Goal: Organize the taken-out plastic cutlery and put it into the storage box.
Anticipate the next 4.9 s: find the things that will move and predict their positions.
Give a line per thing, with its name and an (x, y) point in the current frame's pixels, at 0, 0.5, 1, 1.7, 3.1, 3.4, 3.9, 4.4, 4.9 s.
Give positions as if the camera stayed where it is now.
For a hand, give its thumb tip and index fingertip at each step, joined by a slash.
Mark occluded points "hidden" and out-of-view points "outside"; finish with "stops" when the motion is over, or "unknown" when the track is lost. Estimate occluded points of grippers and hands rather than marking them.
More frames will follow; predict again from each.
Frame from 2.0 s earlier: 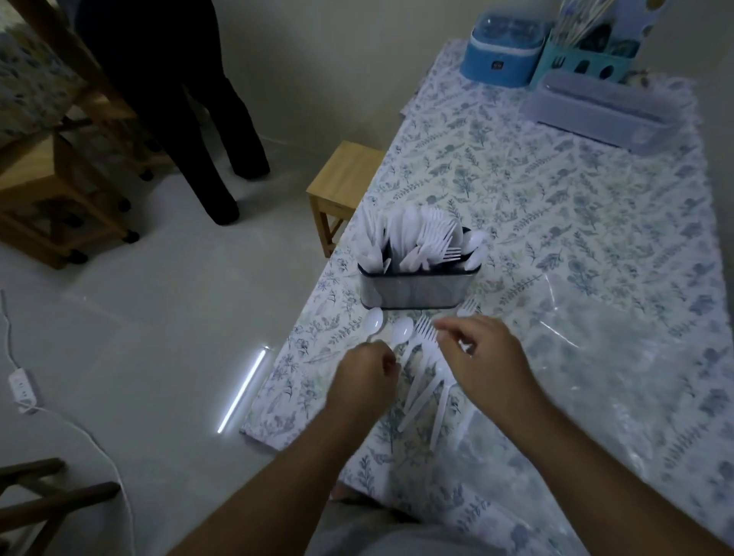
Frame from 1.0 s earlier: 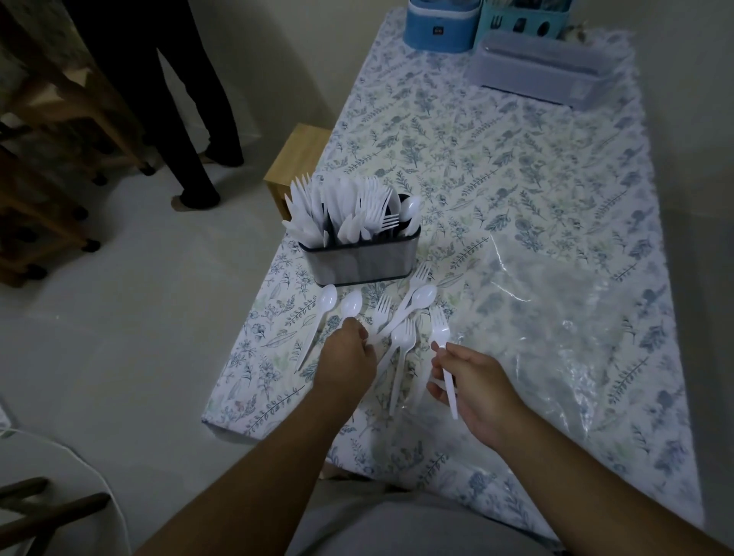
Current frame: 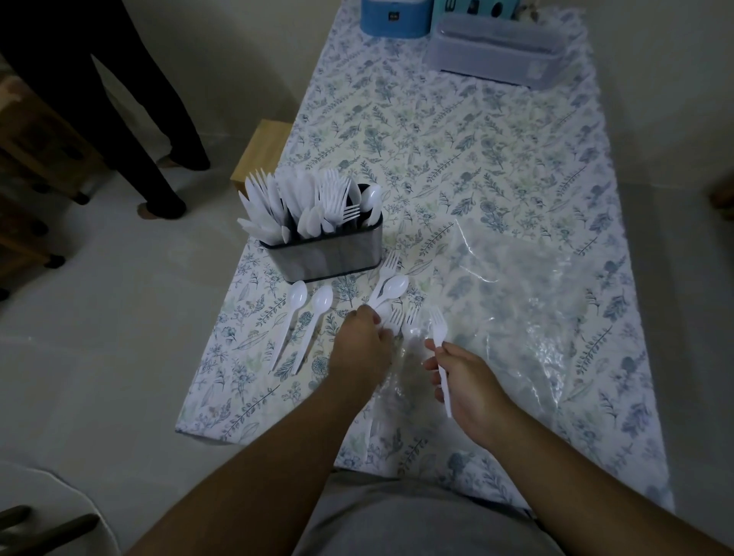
bunch of white plastic forks: (442, 355) (434, 331) (445, 359) (440, 351) (420, 298) (397, 307) (346, 177) (330, 193) hidden
left hand: (387, 326)/(379, 321) (411, 320)/(405, 324) (407, 323)/(402, 326) (392, 354)/(387, 342) (406, 314)/(408, 288) (390, 314)/(396, 298) (336, 192)/(343, 178) (313, 210)/(316, 168) (287, 332)/(280, 326)
right hand: (437, 351)/(423, 345) (432, 342)/(415, 339) (437, 359)/(424, 363) (434, 349)/(419, 349) (417, 303)/(403, 304) (401, 315)/(379, 314) (342, 196)/(338, 184) (338, 213)/(340, 208) (363, 306)/(357, 295)

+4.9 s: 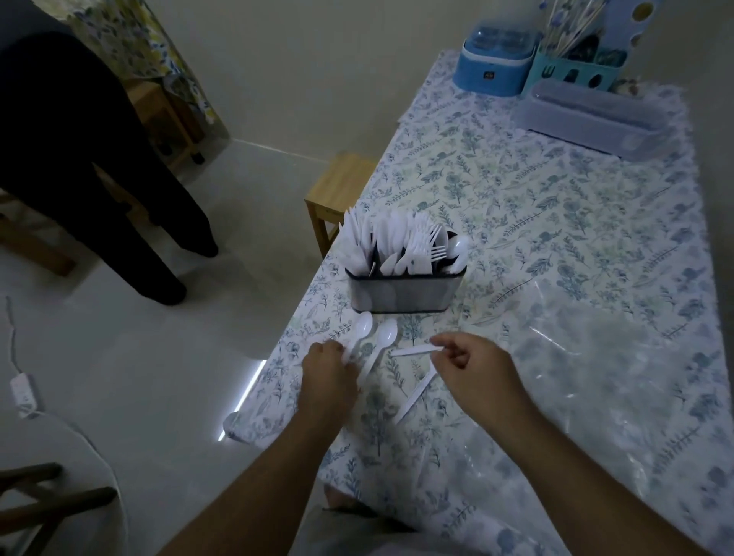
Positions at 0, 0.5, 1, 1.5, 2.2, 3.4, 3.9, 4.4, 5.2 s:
white plastic spoon: (353, 340) (450, 364) (477, 385) (505, 421) (526, 446) (477, 364) (473, 402) (477, 375) (486, 198)
white plastic spoon: (377, 347) (377, 347) (465, 399) hidden hidden hidden hidden hidden hidden
white plastic spoon: (419, 391) (419, 391) (419, 391) (435, 358) (460, 356) (472, 347) (478, 408) hidden hidden
white plastic spoon: (424, 349) (424, 349) (424, 349) (424, 349) (424, 349) (424, 349) (403, 383) (458, 368) hidden
left hand: (350, 358)/(343, 351) (417, 383)/(410, 369) (446, 400)/(455, 380) (419, 380)/(425, 367) (437, 357)/(456, 342) (463, 349)/(484, 357) (391, 394)/(412, 379) (463, 374)/(471, 356) (466, 186)/(475, 190)
right hand: (438, 352)/(432, 339) (449, 369)/(437, 365) (453, 372)/(446, 373) (488, 393)/(484, 383) (521, 391)/(504, 395) (476, 333)/(455, 327) (473, 360)/(458, 365) (480, 348)/(469, 324) (478, 208)/(485, 180)

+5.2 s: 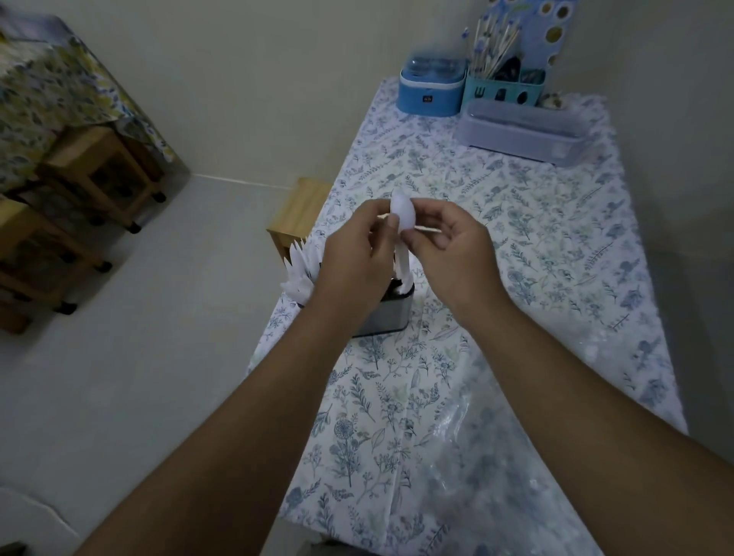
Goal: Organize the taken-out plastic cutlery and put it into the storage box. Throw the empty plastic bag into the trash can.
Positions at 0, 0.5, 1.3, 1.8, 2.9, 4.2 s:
clear plastic bag: (533, 441) (533, 441) (542, 456) (541, 449) (531, 524) outside
left hand: (392, 216)/(401, 218) (428, 273)/(436, 266) (497, 441)/(511, 342) (457, 369)/(452, 362) (496, 479)/(500, 427) outside
right hand: (408, 235)/(411, 207) (456, 287)/(450, 278) (548, 438)/(554, 378) (606, 445)/(614, 435) (564, 482)/(574, 466) outside

